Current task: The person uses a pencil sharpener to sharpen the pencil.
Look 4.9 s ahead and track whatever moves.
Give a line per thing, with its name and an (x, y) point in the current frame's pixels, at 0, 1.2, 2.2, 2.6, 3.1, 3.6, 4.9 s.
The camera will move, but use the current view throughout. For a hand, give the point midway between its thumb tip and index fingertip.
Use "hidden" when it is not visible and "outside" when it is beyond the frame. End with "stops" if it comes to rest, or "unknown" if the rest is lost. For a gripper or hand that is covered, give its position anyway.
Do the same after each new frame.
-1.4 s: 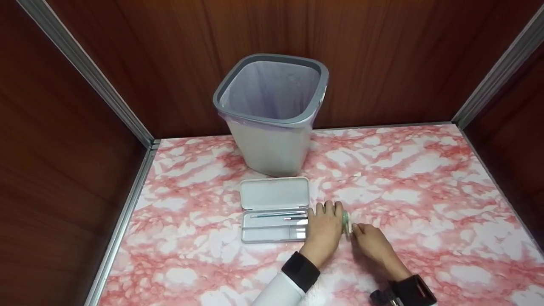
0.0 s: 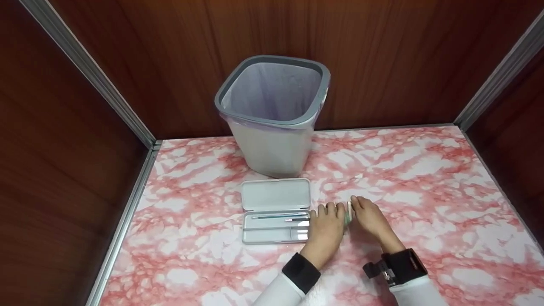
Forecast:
right hand: (357, 199) (356, 226) (362, 213) (356, 199) (351, 202) (354, 217) (355, 202)

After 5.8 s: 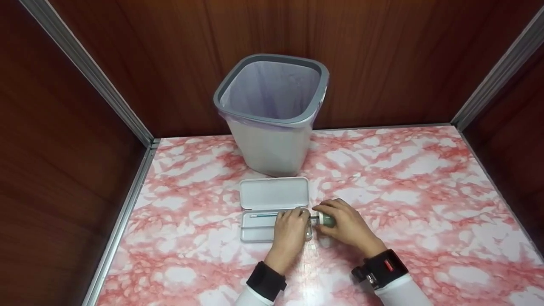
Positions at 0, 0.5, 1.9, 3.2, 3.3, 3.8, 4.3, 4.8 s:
dark navy pencil: (308, 218) (307, 217) (306, 219) (303, 220) (303, 220) (269, 210) (259, 206) (276, 219)
left hand: (311, 214) (311, 214) (308, 216) (305, 218) (305, 218) (269, 210) (256, 207) (277, 216)

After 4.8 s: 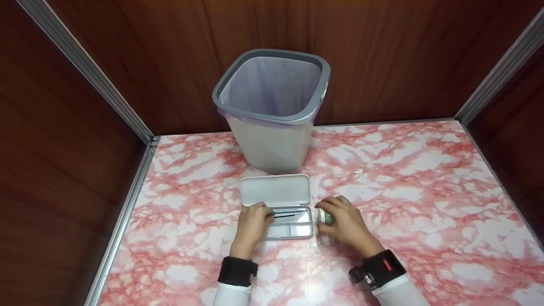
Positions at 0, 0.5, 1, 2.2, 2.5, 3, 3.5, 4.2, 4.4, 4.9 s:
dark navy pencil: (277, 217) (283, 219) (288, 222) stops
teal pencil: (280, 212) (280, 212) (280, 212) (282, 211) (282, 208) (290, 219) (290, 224) (295, 221) stops
left hand: (278, 214) (283, 215) (278, 212) (275, 213) (280, 211) (288, 219) (289, 220) (294, 216) stops

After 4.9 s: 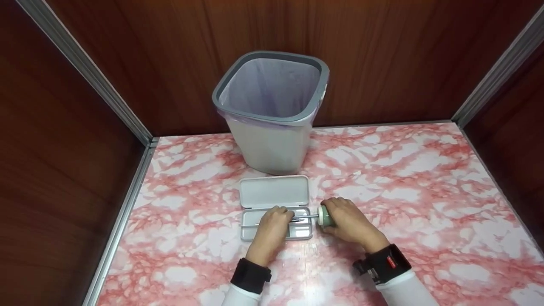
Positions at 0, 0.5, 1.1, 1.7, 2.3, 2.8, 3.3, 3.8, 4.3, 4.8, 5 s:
left hand: (293, 216) (293, 214) (296, 215) (298, 215) (302, 215) stops

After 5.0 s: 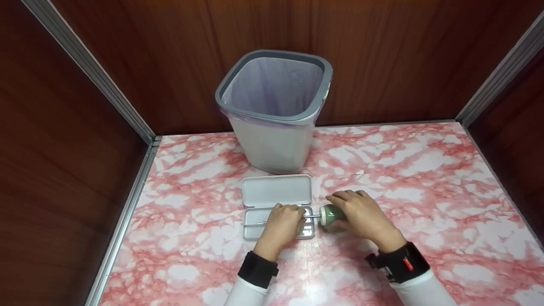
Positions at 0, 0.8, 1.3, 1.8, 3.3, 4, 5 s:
green hand-crank pencil sharpener: (332, 215) (339, 216) (343, 217) stops
left hand: (308, 215) (340, 213) (348, 211) stops
right hand: (334, 208) (360, 206) (360, 208) (359, 203) (356, 201) (353, 209) (356, 227)

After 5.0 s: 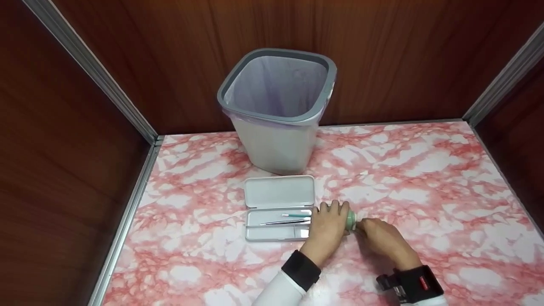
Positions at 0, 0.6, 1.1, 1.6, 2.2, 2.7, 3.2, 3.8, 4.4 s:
right hand: (360, 229) (363, 236) (365, 236) (368, 235) (367, 232) (368, 226) (367, 216) (364, 210) (363, 206)

